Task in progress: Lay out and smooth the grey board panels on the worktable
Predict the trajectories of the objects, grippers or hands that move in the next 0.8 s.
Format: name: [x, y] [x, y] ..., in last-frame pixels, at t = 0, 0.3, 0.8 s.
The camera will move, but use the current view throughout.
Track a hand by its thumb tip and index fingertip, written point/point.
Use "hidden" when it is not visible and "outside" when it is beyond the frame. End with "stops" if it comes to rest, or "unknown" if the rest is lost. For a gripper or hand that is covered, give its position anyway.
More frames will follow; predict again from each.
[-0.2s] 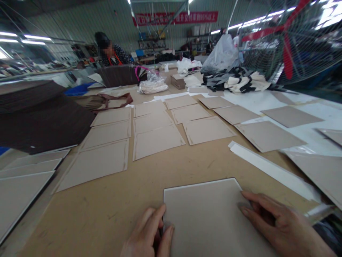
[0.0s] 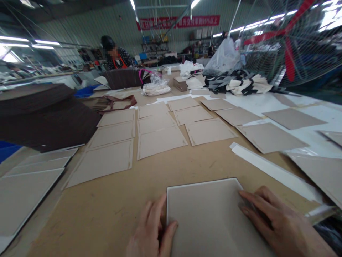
grey board panel with white border: [209, 221] [210, 224] [215, 226]
left hand: [167, 220]/[172, 201] [194, 247]/[192, 221] outside/[182, 230]
right hand: [246, 209]/[234, 196] [240, 230]/[207, 212] [252, 196]/[239, 184]

